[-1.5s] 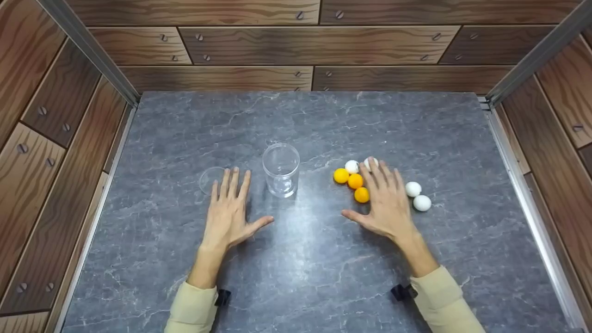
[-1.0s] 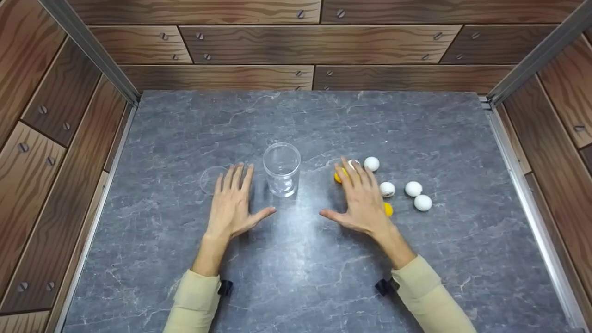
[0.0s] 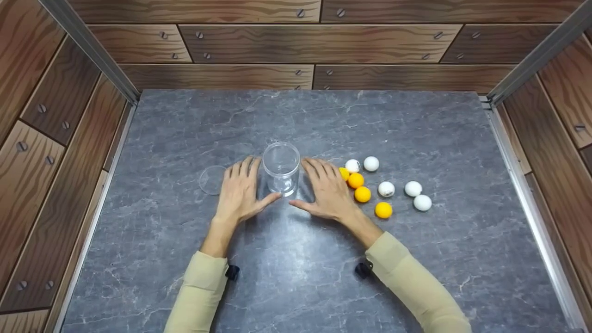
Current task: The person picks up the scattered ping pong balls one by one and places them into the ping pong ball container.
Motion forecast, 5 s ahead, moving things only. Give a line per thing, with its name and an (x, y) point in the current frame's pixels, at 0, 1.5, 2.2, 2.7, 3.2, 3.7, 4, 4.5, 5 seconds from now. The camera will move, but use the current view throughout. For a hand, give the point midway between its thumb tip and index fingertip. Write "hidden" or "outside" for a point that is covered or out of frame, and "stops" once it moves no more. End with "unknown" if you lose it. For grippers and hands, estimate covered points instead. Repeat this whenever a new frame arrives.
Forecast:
clear plastic ball container: (282, 169) (282, 173) (285, 180) (287, 185) (290, 191) (292, 196) (295, 198) stops
left hand: (279, 180) (284, 180) (286, 189) (290, 193) (293, 199) (296, 204) (299, 207) stops
right hand: (305, 185) (302, 181) (304, 188) (306, 194) (308, 199) (311, 205) (313, 208) (316, 211) (324, 210)

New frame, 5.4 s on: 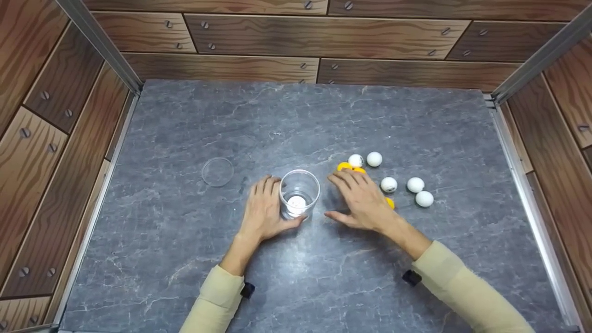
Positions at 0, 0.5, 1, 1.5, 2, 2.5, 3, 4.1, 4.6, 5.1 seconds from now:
orange ping pong ball: (344, 168) (344, 168) (344, 168) (344, 168) (343, 170) (342, 170) (342, 169) (344, 169) (340, 170) (329, 171)
right hand: (335, 198) (344, 186) (348, 178) (347, 174) (347, 174) (348, 174) (347, 173) (348, 173) (344, 174) (334, 176)

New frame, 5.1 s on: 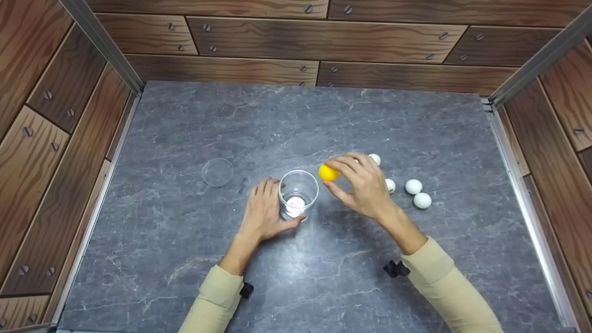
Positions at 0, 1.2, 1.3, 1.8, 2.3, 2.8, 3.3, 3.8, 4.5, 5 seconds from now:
orange ping pong ball: (328, 172) (299, 187) (298, 188) (296, 187) (294, 187) (294, 211) stops
right hand: (333, 177) (305, 191) (304, 192) (302, 191) (300, 191) (302, 191) (321, 194) (344, 196) (369, 201) (381, 203)

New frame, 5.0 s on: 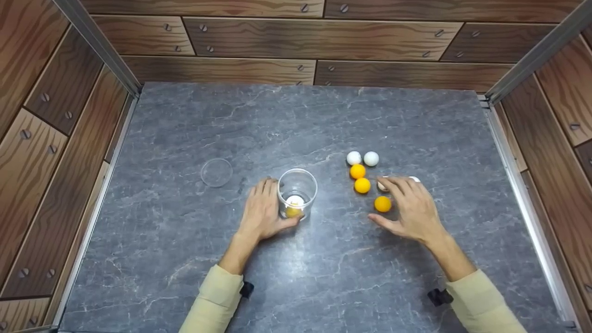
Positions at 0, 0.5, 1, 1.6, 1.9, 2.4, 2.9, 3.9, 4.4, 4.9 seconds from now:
orange ping pong ball: (383, 204) (383, 204) (383, 204) (383, 204) (382, 204) (383, 205) (382, 206) (369, 200) (356, 194) (346, 189)
right hand: (380, 200) (385, 205) (386, 205) (386, 206) (386, 207) (386, 208) (385, 208) (373, 203) (361, 197) (351, 193)

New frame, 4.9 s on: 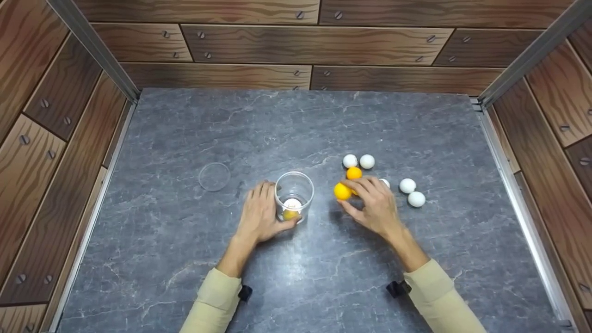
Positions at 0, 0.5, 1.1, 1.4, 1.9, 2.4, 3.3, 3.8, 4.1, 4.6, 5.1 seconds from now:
orange ping pong ball: (342, 191) (336, 186) (328, 183) (325, 181) (314, 182) (299, 187) (295, 187) (293, 187) (290, 187) (294, 198) (294, 198)
right hand: (348, 195) (341, 191) (334, 187) (331, 185) (320, 187) (306, 192) (301, 191) stops

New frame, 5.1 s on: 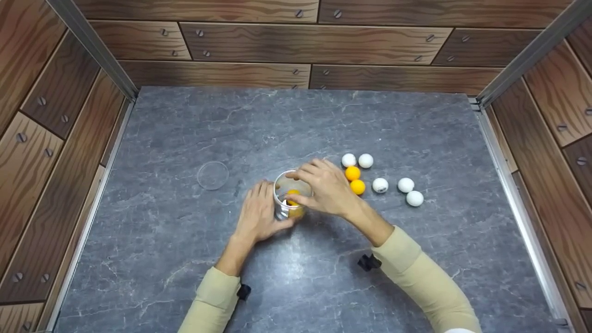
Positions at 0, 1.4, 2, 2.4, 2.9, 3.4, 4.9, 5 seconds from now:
right hand: (296, 191) (334, 188) (358, 188) (368, 189) (377, 188) (381, 187) stops

